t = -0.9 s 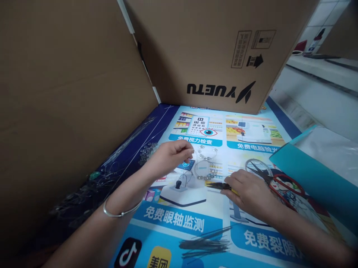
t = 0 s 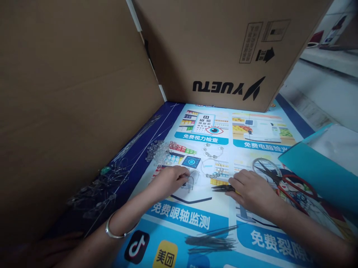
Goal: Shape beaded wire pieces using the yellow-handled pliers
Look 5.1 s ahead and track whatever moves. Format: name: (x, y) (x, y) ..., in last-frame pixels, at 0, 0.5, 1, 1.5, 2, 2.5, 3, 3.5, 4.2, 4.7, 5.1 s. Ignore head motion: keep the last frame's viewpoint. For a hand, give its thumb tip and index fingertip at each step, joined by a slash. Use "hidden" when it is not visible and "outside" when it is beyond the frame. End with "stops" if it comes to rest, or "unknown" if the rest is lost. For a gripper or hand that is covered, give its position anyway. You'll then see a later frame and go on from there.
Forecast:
yellow-handled pliers: (227, 188) (228, 189) (231, 189) (233, 190) (247, 160) (241, 157) (241, 154) (241, 158) (241, 158) (241, 157) (248, 152)
wire loop with clear beads: (213, 171) (213, 171) (214, 171) (216, 169) (227, 159) (222, 167) (214, 170) (213, 170) (219, 168) (223, 169) (227, 165)
left hand: (187, 178)/(191, 177) (190, 180)/(190, 182) (186, 153)/(186, 154) (192, 149)/(192, 153) (220, 145)/(220, 148) (222, 152)/(222, 154) (209, 161)/(206, 162) (207, 159)/(205, 160) (213, 158)/(217, 157) (222, 159)/(223, 163) (220, 158)/(220, 163)
right hand: (229, 193)/(232, 187) (232, 194)/(234, 187) (236, 195)/(236, 187) (236, 197)/(236, 187) (248, 163)/(247, 168) (241, 160)/(242, 165) (240, 156)/(242, 161) (241, 160)/(242, 165) (241, 159)/(242, 165) (240, 160)/(242, 164) (247, 156)/(250, 154)

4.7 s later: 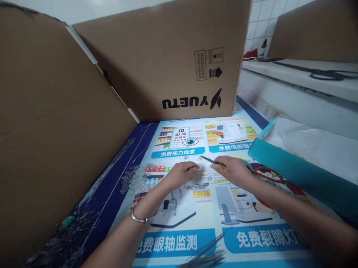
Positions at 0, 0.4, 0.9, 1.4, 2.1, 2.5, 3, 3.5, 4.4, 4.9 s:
yellow-handled pliers: (214, 162) (219, 156) (212, 162) (213, 163) (212, 163) (212, 163) (213, 162) (216, 158) (211, 170) (212, 170)
left hand: (198, 169)/(201, 172) (195, 169)/(196, 173) (195, 171)/(195, 176) (195, 171)/(195, 172) (195, 172)/(197, 175) (194, 170)/(197, 173) (195, 170)/(197, 173) (193, 168)/(196, 170) (192, 168)/(195, 170) (193, 171)/(195, 175)
right hand: (214, 165)/(217, 168) (218, 159)/(222, 157) (215, 168)/(219, 164) (217, 168)/(220, 163) (216, 168)/(219, 164) (216, 168)/(219, 163) (217, 167)/(221, 163) (218, 163)/(219, 157) (214, 175)/(214, 169) (214, 175)/(213, 168)

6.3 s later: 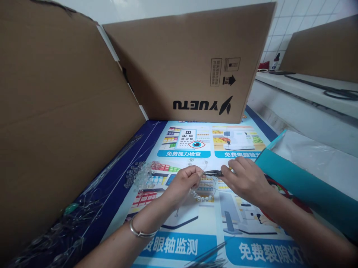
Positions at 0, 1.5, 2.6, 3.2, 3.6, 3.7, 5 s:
wire loop with clear beads: (204, 189) (208, 193) (212, 191) (212, 191) (210, 188) stops
left hand: (202, 173)/(202, 179) (207, 178)/(204, 186) (209, 178)/(207, 186) (207, 176)/(208, 184) (205, 176)/(206, 184) (205, 175)/(206, 183) (205, 175)/(202, 184)
right hand: (223, 177)/(224, 170) (223, 180)/(225, 176) (227, 182)/(232, 178) (226, 181)/(231, 177) (225, 180)/(230, 177) (226, 180)/(229, 177) (228, 178)/(227, 176)

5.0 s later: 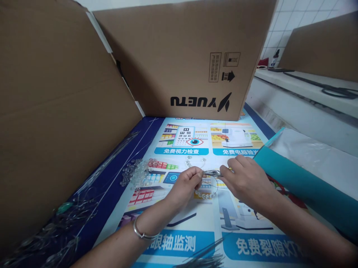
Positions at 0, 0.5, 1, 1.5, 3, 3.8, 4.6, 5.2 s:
yellow-handled pliers: (218, 173) (217, 174) (218, 172) (220, 173) (217, 172) (217, 173) (220, 170) (223, 166)
left hand: (203, 172)/(201, 181) (204, 175)/(201, 182) (203, 173)/(202, 180) (204, 174)/(203, 180) (201, 175)/(199, 180) (201, 174)/(200, 180) (209, 175)/(209, 183) (210, 178)/(213, 180)

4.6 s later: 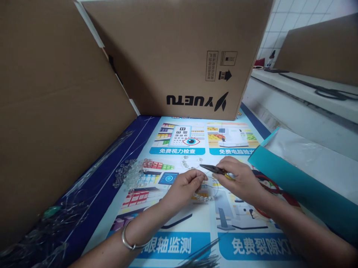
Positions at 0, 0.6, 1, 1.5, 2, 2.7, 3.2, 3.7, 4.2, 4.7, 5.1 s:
wire loop with clear beads: (206, 188) (208, 188) (210, 192) (205, 193) (198, 180) (211, 198) (206, 191) (210, 196) stops
left hand: (205, 176)/(205, 183) (206, 179)/(210, 180) (207, 180)/(211, 179) (205, 178)/(205, 181) (191, 166)/(192, 169) (205, 178)/(205, 184) (201, 174)/(201, 179) (204, 177)/(205, 183) stops
right hand: (216, 174)/(216, 175) (218, 171)/(218, 175) (215, 174)/(216, 178) (214, 171)/(215, 174) (208, 185)/(214, 173) (211, 172)/(216, 165) (214, 172)/(214, 174) (214, 176)/(214, 179) stops

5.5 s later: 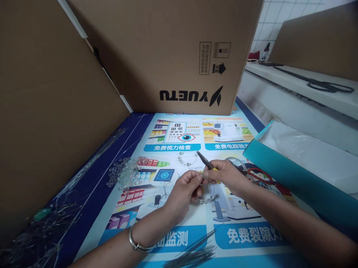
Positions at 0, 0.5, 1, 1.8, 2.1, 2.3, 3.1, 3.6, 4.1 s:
wire loop with clear beads: (204, 189) (200, 185) (196, 181) (194, 179) (192, 179) stops
left hand: (201, 175)/(204, 181) (197, 171)/(198, 177) (194, 168)/(193, 171) stops
right hand: (205, 173)/(206, 175) (211, 168)/(214, 172) (214, 174)/(217, 170) (213, 175)/(215, 174) (212, 176)/(214, 177) (212, 176)/(214, 178) (208, 173)/(212, 177) (210, 174)/(214, 173) (211, 172)/(214, 168)

